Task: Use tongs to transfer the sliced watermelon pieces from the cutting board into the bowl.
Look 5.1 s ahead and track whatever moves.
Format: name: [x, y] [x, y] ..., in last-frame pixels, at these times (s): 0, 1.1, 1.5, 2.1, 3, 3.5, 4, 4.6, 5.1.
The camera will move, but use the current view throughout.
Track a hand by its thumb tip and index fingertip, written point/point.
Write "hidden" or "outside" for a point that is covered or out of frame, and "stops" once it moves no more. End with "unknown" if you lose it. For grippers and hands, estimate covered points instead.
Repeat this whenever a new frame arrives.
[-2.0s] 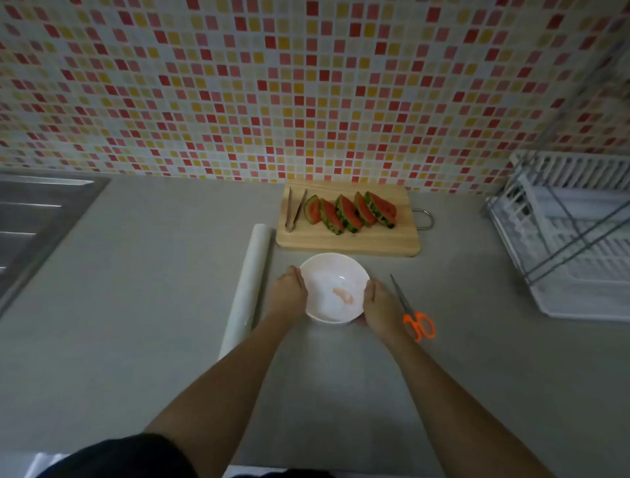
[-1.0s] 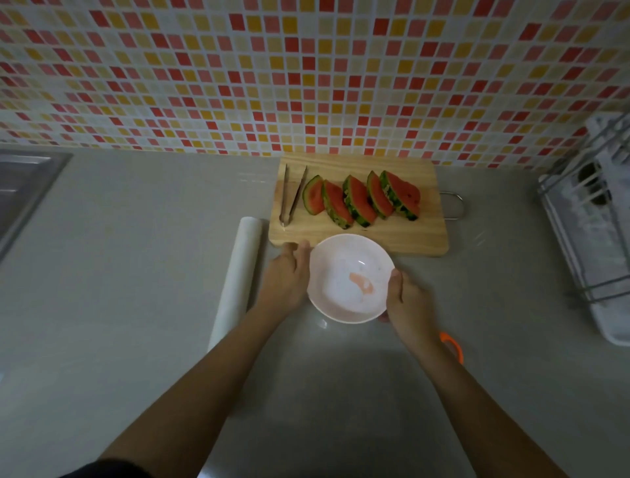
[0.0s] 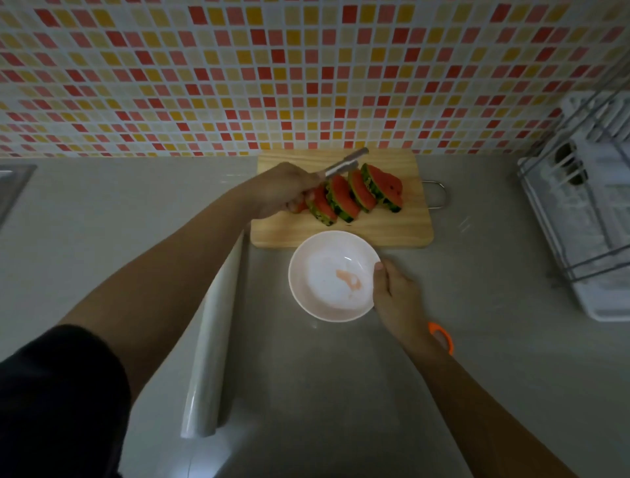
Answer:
metal tongs: [335, 169] [315, 178] [303, 252] [325, 196] [300, 219] [303, 278] [309, 182] [305, 197] [312, 245]
large watermelon slice: [383, 187] [369, 195] [342, 283] [325, 283] stops
watermelon slice with pale rind: [361, 190] [361, 190] [361, 190] [361, 190] [353, 219] [349, 277] [349, 275] [349, 275] hidden
watermelon slice with striped rind: [342, 198] [342, 198] [342, 198] [342, 198] [342, 198] [342, 198] [342, 198] [353, 210] [353, 286]
left hand: [322, 176]/[315, 194] [293, 189]/[292, 198] [294, 248]/[284, 258] [316, 195]/[308, 212] [283, 223]/[284, 230] [296, 279]/[280, 294] [305, 183]/[292, 204] [285, 203]/[282, 216] [305, 240]/[298, 246]
right hand: [379, 264]/[368, 269] [384, 262]/[370, 277] [386, 261]/[372, 279] [385, 261]/[374, 280] [385, 261]/[376, 282] [386, 258]/[373, 278] [385, 259]/[374, 277] [386, 258]/[373, 281] [386, 258]/[376, 275]

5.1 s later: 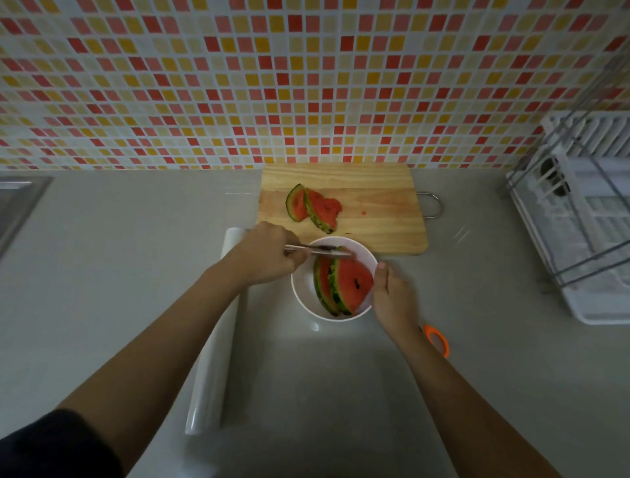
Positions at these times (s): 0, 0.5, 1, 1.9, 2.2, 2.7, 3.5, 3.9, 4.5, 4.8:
white bowl: [335, 279] [334, 278] [336, 279] [335, 279] [335, 279] [335, 279] [335, 279] [335, 279] [336, 280] [332, 312]
metal tongs: [313, 249] [297, 218] [314, 271] [278, 209] [279, 218] [295, 281] [280, 216] [284, 195] [280, 204] [280, 204]
watermelon slice with striped rind: [323, 210] [323, 210] [354, 269] [356, 278] stops
small watermelon slice: [296, 203] [296, 203] [296, 203] [302, 204] [310, 211] [313, 264] [327, 289] stops
left hand: [306, 244]/[300, 251] [288, 222]/[287, 233] [297, 271]/[291, 287] [270, 215]/[273, 220] [265, 233]/[269, 243] [293, 310]/[291, 311] [276, 219]/[273, 231] [281, 205]/[279, 212] [292, 252]/[303, 270] [287, 274]/[301, 292]
right hand: [383, 263]/[374, 280] [383, 262]/[374, 278] [385, 261]/[371, 281] [385, 262]/[373, 278] [384, 262]/[373, 279] [384, 261]/[372, 278] [384, 262]/[372, 279] [384, 263]/[373, 279] [383, 263]/[373, 280] [385, 289]/[377, 301]

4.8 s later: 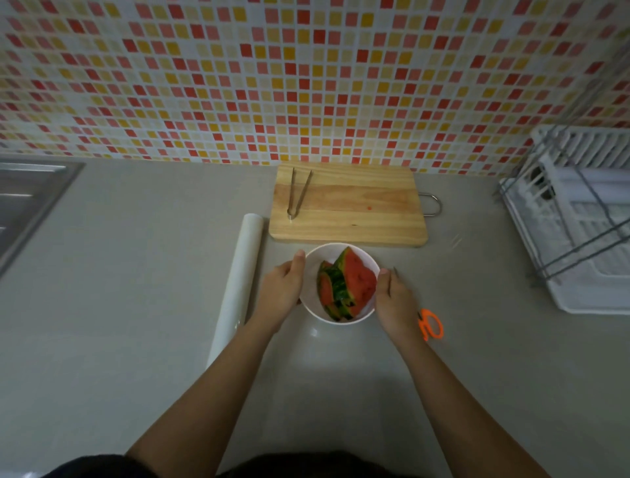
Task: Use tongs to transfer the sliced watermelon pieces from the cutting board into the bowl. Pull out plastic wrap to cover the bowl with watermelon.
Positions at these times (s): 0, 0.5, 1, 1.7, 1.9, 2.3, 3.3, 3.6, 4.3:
white bowl: [340, 284] [339, 299] stops
roll of plastic wrap: [236, 294] [236, 294] [245, 296] [338, 206] [355, 210] [357, 219] [368, 198] [362, 184] [364, 153]
left hand: [301, 249]/[312, 268] [287, 264]/[297, 288] [242, 275]/[238, 300] [344, 187]/[343, 178] [363, 194]/[358, 174] [367, 206]/[356, 179] [381, 195]/[380, 159] [375, 176]/[374, 147] [373, 147]/[387, 129]
right hand: [387, 271]/[379, 284] [387, 284]/[377, 297] [394, 282]/[386, 278] [389, 108]/[386, 97] [406, 68]/[410, 60] [412, 78]/[407, 86] [464, 89]/[443, 107] [414, 161]/[413, 177] [389, 216]/[386, 220]

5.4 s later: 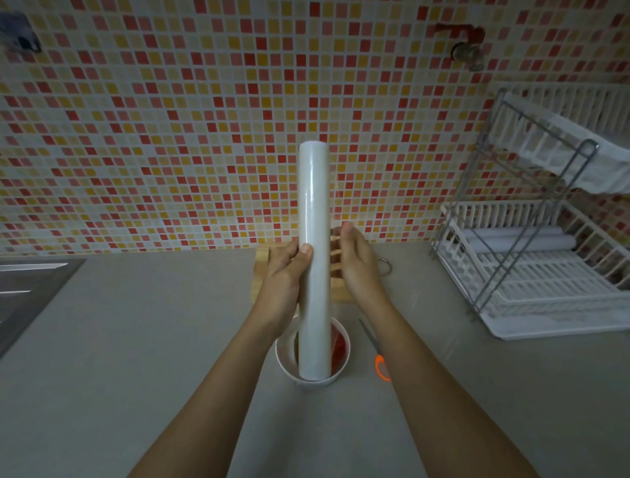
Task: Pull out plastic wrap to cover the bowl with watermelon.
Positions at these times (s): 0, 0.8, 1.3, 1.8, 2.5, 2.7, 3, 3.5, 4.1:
roll of plastic wrap: [314, 261] [315, 282] [318, 292] [309, 301] [307, 329] [298, 334] [296, 332] [291, 336] [266, 346]
left hand: [310, 246]/[328, 236] [316, 256]/[318, 255] [322, 268]/[316, 262] [329, 275]/[307, 272] [325, 308]/[302, 314] [299, 301]/[301, 315] [314, 309]/[290, 315] [311, 315]/[284, 319] [270, 323]/[262, 328]
right hand: [339, 224]/[325, 237] [354, 229]/[335, 243] [364, 185]/[357, 189] [347, 267]/[333, 283] [367, 306]/[357, 316] [372, 312]/[363, 322] [373, 314]/[364, 323] [369, 315]/[361, 326] [359, 321]/[354, 336]

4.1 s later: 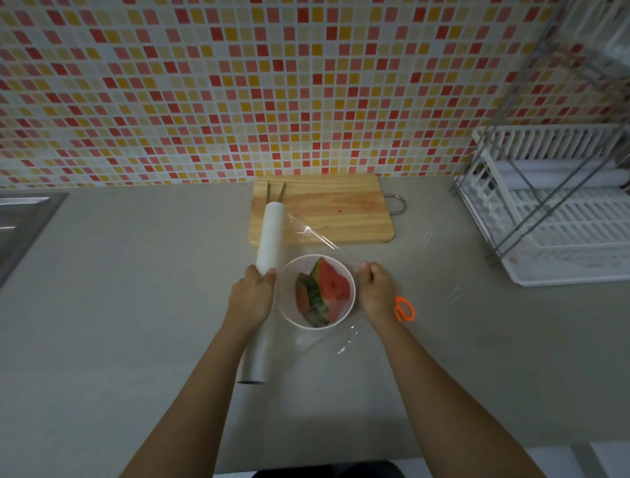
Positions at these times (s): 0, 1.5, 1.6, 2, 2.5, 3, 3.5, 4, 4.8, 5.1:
roll of plastic wrap: [264, 291] [262, 297] [261, 296] [262, 296] [263, 295] [263, 302] [257, 301] [255, 304] [256, 299] [255, 298]
orange-handled scissors: [400, 304] [400, 304] [400, 304] [400, 304] [400, 304] [400, 304] [400, 304] [400, 304] [384, 296] [388, 301]
left hand: [268, 267]/[260, 271] [262, 277]/[258, 270] [261, 276]/[259, 270] [263, 276]/[260, 271] [263, 276]/[253, 277] [269, 287]/[259, 283] [262, 287]/[259, 304] [253, 303]/[258, 323] stops
right hand: [366, 265]/[360, 280] [382, 256]/[353, 256] [380, 252]/[367, 251] [355, 266]/[352, 252] [359, 257]/[331, 263] [352, 268]/[344, 274] [359, 262]/[349, 271] [360, 262]/[351, 268] [387, 292]/[394, 283] [392, 306]/[397, 302]

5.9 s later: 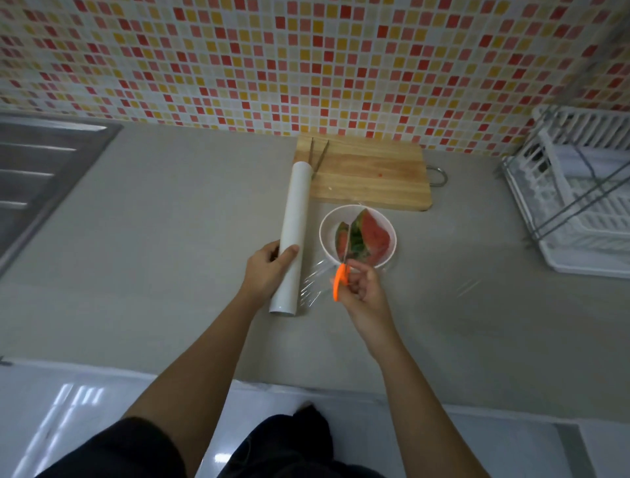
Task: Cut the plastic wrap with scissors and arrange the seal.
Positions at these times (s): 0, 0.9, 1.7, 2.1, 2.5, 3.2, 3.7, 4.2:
roll of plastic wrap: [292, 237] [291, 233] [289, 234] [290, 233] [289, 233] [285, 238] [279, 240] [279, 240]
orange-handled scissors: [344, 264] [305, 349] [301, 319] [302, 300] [306, 278] [302, 247] [298, 235] [296, 236]
left hand: [293, 247]/[293, 253] [294, 247]/[292, 258] [291, 245]/[290, 260] [290, 245]/[293, 256] [288, 246]/[292, 254] [282, 250]/[287, 255] [271, 254]/[275, 240] [280, 222]/[272, 229]
right hand: [329, 287]/[339, 271] [296, 341]/[296, 358] [290, 318]/[292, 327] [294, 301]/[296, 306] [299, 279]/[302, 285] [295, 247]/[294, 256] [290, 236]/[289, 240] [291, 235]/[289, 240]

